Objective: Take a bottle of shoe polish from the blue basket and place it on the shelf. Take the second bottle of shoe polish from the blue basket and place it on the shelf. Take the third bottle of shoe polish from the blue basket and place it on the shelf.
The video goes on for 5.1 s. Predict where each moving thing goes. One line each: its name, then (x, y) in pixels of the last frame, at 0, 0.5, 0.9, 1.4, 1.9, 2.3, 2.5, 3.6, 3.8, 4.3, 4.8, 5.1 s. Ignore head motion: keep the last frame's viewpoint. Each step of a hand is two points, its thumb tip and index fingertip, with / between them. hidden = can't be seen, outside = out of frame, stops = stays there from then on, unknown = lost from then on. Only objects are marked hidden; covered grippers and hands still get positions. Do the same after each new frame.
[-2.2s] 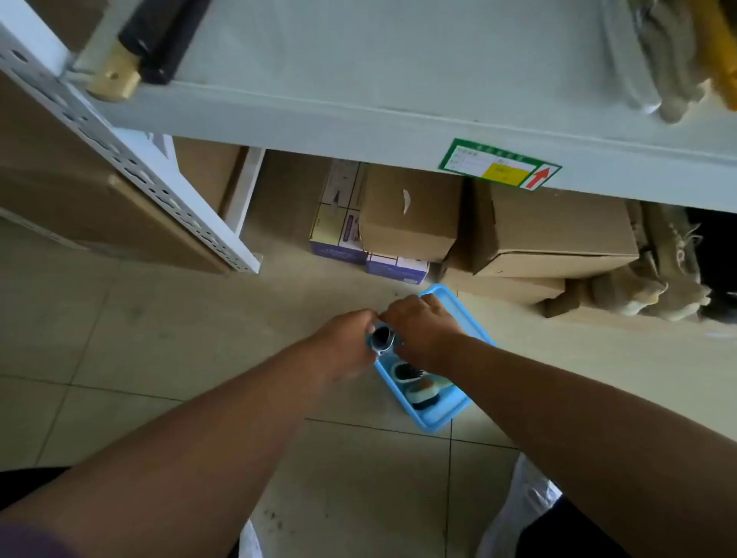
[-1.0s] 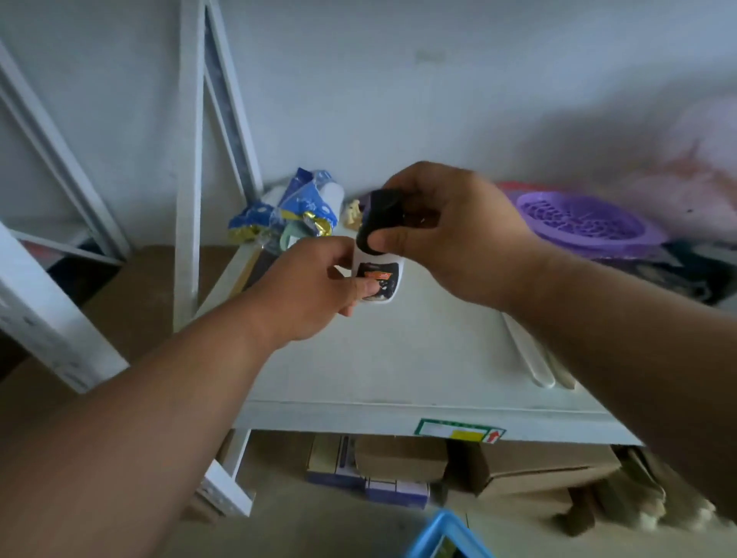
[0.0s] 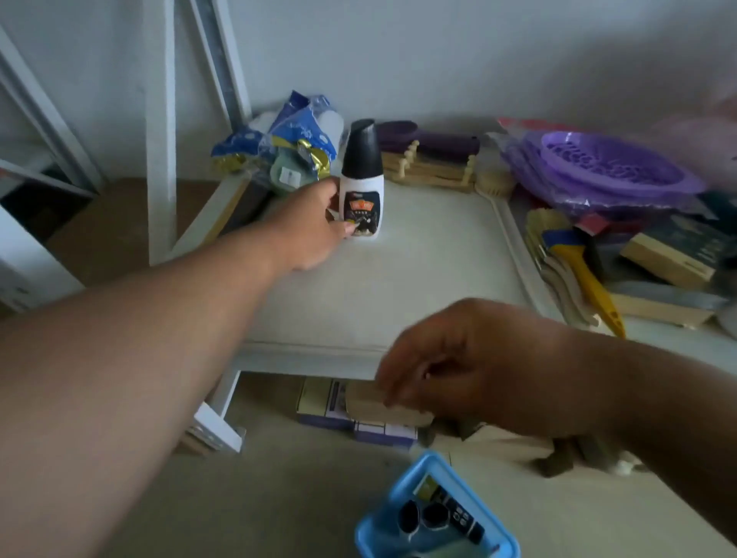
white shoe polish bottle with black cap: (409, 518) (409, 518) (403, 528) (420, 419) (440, 157) (412, 187) (412, 188) (404, 193) stops
white shoe polish bottle with black cap: (434, 515) (434, 515) (434, 515) (434, 515) (434, 515) (434, 515) (434, 515) (434, 515) (434, 515) (424, 525) (495, 293) (491, 192)
left hand: (353, 233)/(354, 207) (418, 439)/(433, 444) (375, 501)/(389, 468) (424, 449)/(432, 400) (359, 196)/(335, 191) (364, 233)/(363, 210) (364, 233)/(364, 209) (421, 487)/(431, 456) (417, 503)/(426, 461) (398, 517)/(417, 472) (485, 332)/(485, 287) (372, 274)/(392, 261)
right hand: (401, 394)/(378, 389) (429, 532)/(411, 497) (412, 518)/(404, 513) (414, 438)/(402, 393) (423, 124)/(446, 93) (398, 174)/(414, 157) (404, 219)/(404, 191) (445, 502)/(428, 474) (447, 522)/(427, 475) (436, 530)/(420, 517) (508, 320)/(532, 222) (501, 183)/(512, 121)

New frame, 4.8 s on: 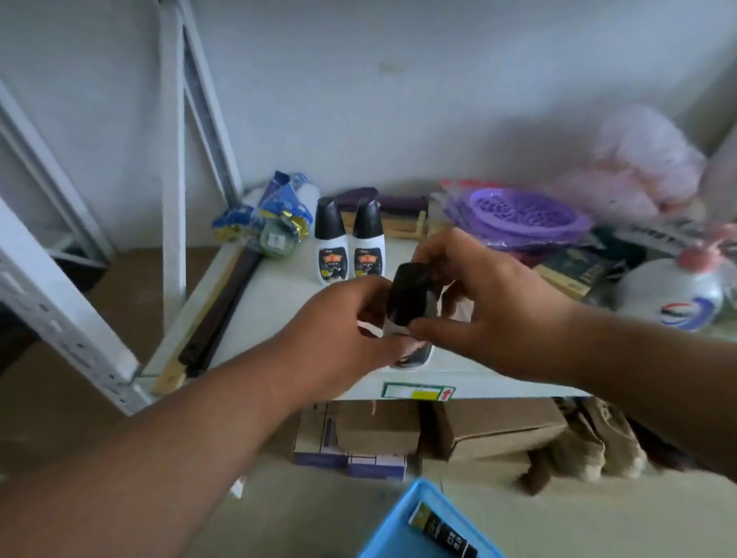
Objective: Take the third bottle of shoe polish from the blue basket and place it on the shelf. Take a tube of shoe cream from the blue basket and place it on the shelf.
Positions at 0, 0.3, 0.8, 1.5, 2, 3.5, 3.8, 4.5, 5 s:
white shoe polish bottle with black cap: (410, 314) (414, 244) (408, 240) (408, 240) (408, 239) (416, 232) stops
black and yellow shoe cream tube: (442, 532) (442, 532) (442, 532) (442, 532) (442, 532) (442, 532) (442, 532) (428, 529) (384, 487)
left hand: (410, 342)/(409, 311) (339, 311)/(353, 299) (327, 315)/(338, 310) (327, 316)/(337, 310) (337, 282)/(306, 234) (385, 427)/(389, 408) (396, 489)/(397, 460) outside/(383, 536) (390, 514)/(389, 503)
right hand: (412, 329)/(414, 269) (417, 240)/(420, 199) (410, 234)/(411, 206) (412, 240)/(408, 212) (404, 270)/(404, 220) (425, 415)/(416, 408) (429, 484)/(420, 481) (448, 542)/(441, 532) (378, 494)/(379, 479)

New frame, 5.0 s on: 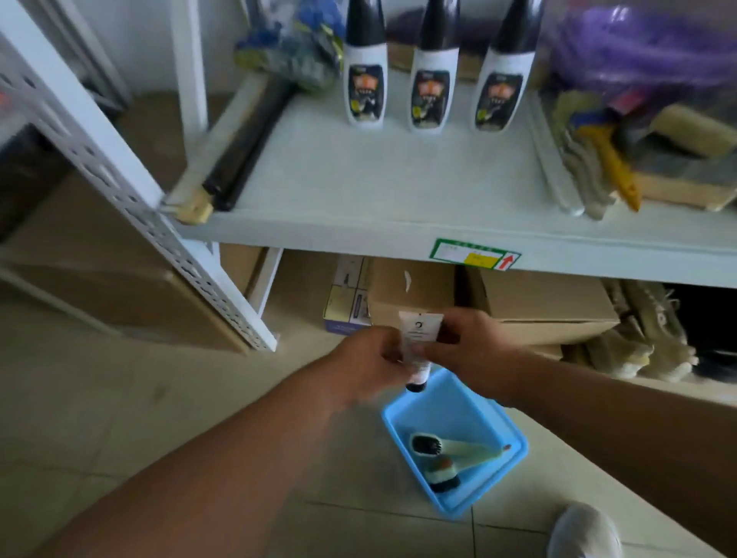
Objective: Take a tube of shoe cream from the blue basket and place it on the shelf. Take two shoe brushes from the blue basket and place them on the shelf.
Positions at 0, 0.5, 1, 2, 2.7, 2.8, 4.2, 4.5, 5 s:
black and yellow shoe cream tube: (418, 349) (323, 125) (300, 92) (309, 91) (299, 97) stops
pale green shoe brush with black bristles: (443, 446) (443, 446) (443, 446) (443, 446) (443, 446) (443, 446) (428, 390) (435, 308) (447, 125)
pale green shoe brush with black bristles: (458, 467) hidden hidden hidden hidden hidden (419, 416) (405, 352) (443, 140)
left hand: (422, 373)/(420, 365) (345, 182)/(332, 175) (326, 113)/(300, 127) (311, 104)/(294, 86) (366, 218)/(323, 218) (406, 308)/(377, 300) (427, 397)/(417, 379) (426, 317)/(423, 305) (413, 223)/(438, 173)
right hand: (413, 353)/(415, 340) (271, 41)/(326, 74) (295, 36)/(292, 41) (292, 20)/(279, 23) (362, 184)/(345, 163) (394, 274)/(383, 274) (436, 426)/(448, 419) (419, 360)/(423, 351) (439, 198)/(441, 216)

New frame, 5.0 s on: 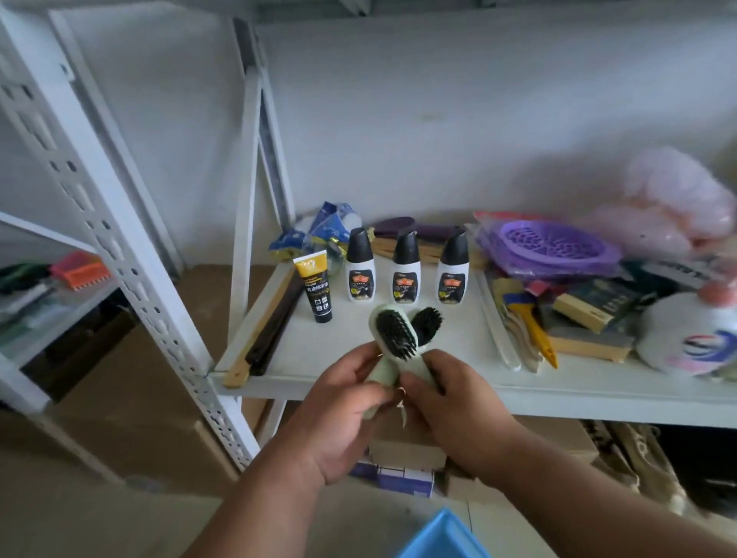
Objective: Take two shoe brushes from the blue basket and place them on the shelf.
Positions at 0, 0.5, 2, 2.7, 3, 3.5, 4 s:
pale green shoe brush with black bristles: (403, 347) (425, 328) (429, 320) stops
pale green shoe brush with black bristles: (401, 358) (372, 332) (371, 324) stops
left hand: (393, 392)/(408, 355) (377, 350)/(374, 329) (385, 366)/(380, 332) (381, 367)/(379, 336) (377, 363)/(377, 332) (380, 364)/(377, 333) (388, 370)/(378, 336)
right hand: (408, 376)/(410, 388) (425, 369)/(424, 329) (418, 352)/(422, 328) (416, 349)/(422, 320) (416, 348)/(422, 320) (416, 346)/(423, 319) (417, 345)/(425, 311)

